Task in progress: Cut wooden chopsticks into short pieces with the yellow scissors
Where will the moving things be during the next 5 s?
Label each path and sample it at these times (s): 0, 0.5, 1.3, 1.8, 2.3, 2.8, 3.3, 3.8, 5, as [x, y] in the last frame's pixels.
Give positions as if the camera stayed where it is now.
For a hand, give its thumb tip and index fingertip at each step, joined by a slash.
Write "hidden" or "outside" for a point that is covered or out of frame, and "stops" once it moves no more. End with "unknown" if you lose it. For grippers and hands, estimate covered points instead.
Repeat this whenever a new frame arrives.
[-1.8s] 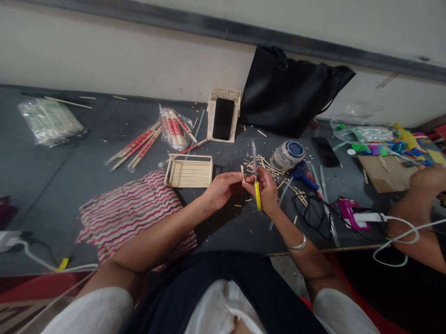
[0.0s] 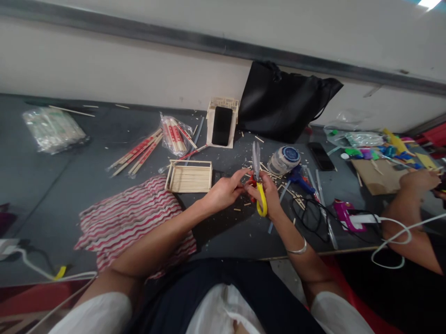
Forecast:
yellow and red handled scissors: [258, 181] [267, 177] [262, 181] [261, 181] [257, 185] [249, 191] [252, 195] [255, 192] [251, 193]
short wooden chopstick piece: [247, 181] [248, 185] [245, 190] [247, 192] [241, 169] [242, 171] [243, 175] stops
left hand: [243, 193]/[253, 174] [251, 182]/[245, 189] [253, 189]/[248, 197] [254, 191]/[247, 198] [239, 174]/[236, 181] [233, 175]/[233, 183] [236, 180]/[236, 187] [231, 170]/[234, 170] [239, 179]/[242, 186]
right hand: [242, 186]/[249, 174] [250, 181]/[259, 171] [245, 184]/[253, 174] [244, 185]/[252, 175] [245, 192]/[247, 179] [239, 199]/[240, 186] [241, 196]/[240, 191] [246, 192]/[245, 190] [244, 194]/[241, 192]

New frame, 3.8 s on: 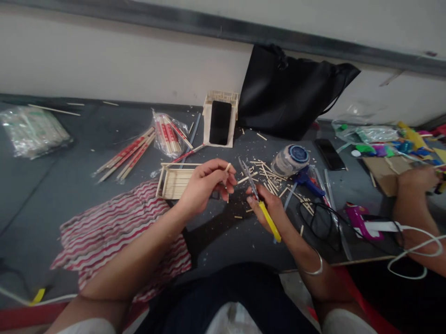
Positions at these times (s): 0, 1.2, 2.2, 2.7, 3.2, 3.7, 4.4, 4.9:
yellow and red handled scissors: [258, 199] [254, 200] [253, 201] [263, 196] [265, 193] [263, 195] [260, 186] [258, 196]
short wooden chopstick piece: [245, 179] [248, 181] [246, 180] [248, 180] [250, 193] [250, 192] [248, 181] [244, 184]
left hand: [231, 175]/[234, 174] [240, 185]/[244, 193] [241, 184]/[241, 191] [241, 181]/[241, 189] [245, 197]/[243, 204] [245, 200]/[244, 210] [250, 184]/[250, 185] [247, 187]/[242, 186]
right hand: [248, 198]/[247, 196] [246, 202]/[242, 198] [246, 201]/[247, 203] [248, 196]/[250, 187] [250, 193]/[251, 189] [251, 195]/[249, 189] [258, 189]/[254, 182] [260, 198]/[249, 184]

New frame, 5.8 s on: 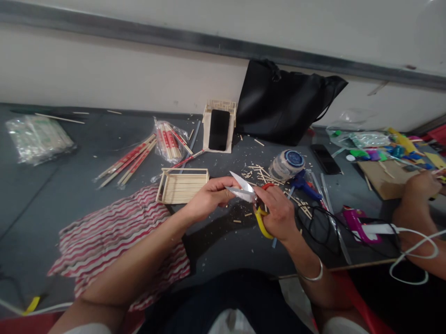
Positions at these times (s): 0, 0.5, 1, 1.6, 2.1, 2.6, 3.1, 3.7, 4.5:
yellow and red handled scissors: [256, 200] [255, 202] [256, 204] [264, 187] [267, 182] [259, 181] [263, 182] [265, 192] [257, 193]
left hand: [240, 195]/[236, 196] [238, 195]/[231, 201] [239, 198]/[232, 206] [221, 194]/[225, 196] [220, 196]/[223, 198] [221, 197]/[225, 199] [232, 197]/[239, 194] [242, 186]/[240, 173] [245, 186]/[247, 186]
right hand: [259, 201]/[247, 189] [258, 201]/[245, 190] [259, 204]/[245, 195] [259, 187]/[258, 180] [264, 184]/[263, 175] [261, 186]/[256, 172] [259, 183]/[258, 172] [249, 195]/[252, 182] [243, 198]/[251, 182]

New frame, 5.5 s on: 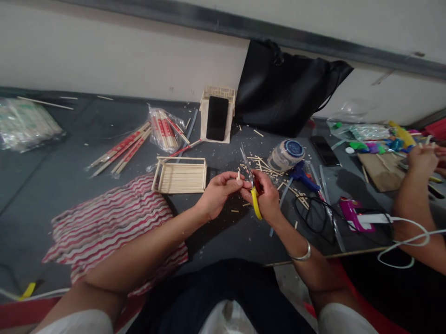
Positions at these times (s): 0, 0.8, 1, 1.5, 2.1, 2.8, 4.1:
yellow and red handled scissors: [252, 184] [265, 178] [266, 176] [264, 178] [255, 184] [248, 190] [251, 191]
short wooden chopstick piece: [238, 174] [247, 188] [247, 188] [248, 190] [234, 163] [238, 168] [244, 168]
left hand: [248, 181]/[244, 178] [251, 192]/[250, 186] [250, 185]/[246, 191] [256, 191]/[251, 195] [233, 170]/[233, 176] [228, 175]/[233, 175] [235, 174]/[240, 174]
right hand: [238, 188]/[248, 173] [247, 185]/[253, 170] [249, 182]/[255, 170] [245, 184]/[253, 171] [243, 185]/[246, 174] [236, 192]/[240, 179] [244, 190]/[241, 186]

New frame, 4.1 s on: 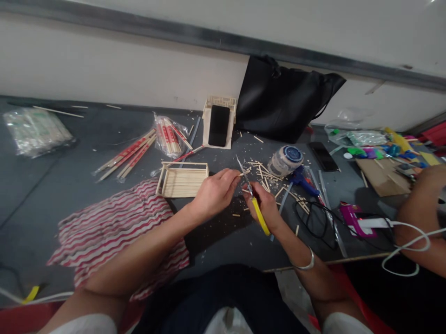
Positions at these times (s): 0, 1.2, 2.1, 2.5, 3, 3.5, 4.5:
yellow and red handled scissors: [252, 195] [251, 196] [268, 188] [259, 194] [253, 194] [264, 187] [252, 193]
short wooden chopstick piece: [245, 173] [244, 174] [246, 183] [246, 190] [245, 189] [244, 184] [238, 175]
left hand: [237, 178]/[241, 179] [238, 176]/[238, 186] [240, 183]/[238, 192] [241, 192]/[240, 199] [238, 192]/[235, 197] [243, 186]/[240, 195] [241, 176]/[236, 178]
right hand: [245, 194]/[242, 190] [244, 196]/[240, 191] [252, 189]/[255, 178] [249, 193]/[246, 186] [248, 193]/[243, 186] [258, 185]/[254, 178] [246, 192]/[243, 185]

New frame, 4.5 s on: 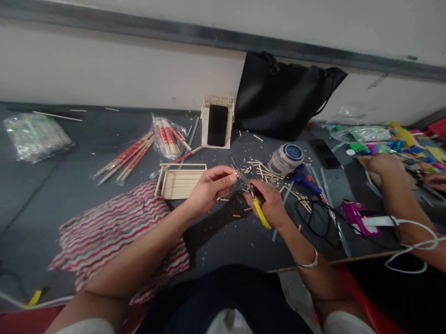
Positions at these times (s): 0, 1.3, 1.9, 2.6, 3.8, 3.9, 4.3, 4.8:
yellow and red handled scissors: [252, 193] [252, 195] [268, 184] [272, 180] [262, 174] [263, 174] [263, 177] [265, 172]
left hand: [239, 177]/[235, 179] [237, 183]/[235, 180] [237, 178]/[236, 185] [218, 185]/[218, 186] [228, 176]/[231, 180] [229, 176]/[233, 180] [234, 173]/[240, 172] [243, 181]/[241, 188]
right hand: [246, 192]/[243, 185] [254, 194]/[242, 184] [257, 183]/[257, 177] [259, 180]/[261, 173] [262, 178]/[260, 167] [263, 178]/[260, 168] [251, 186]/[250, 172] [252, 175]/[253, 165]

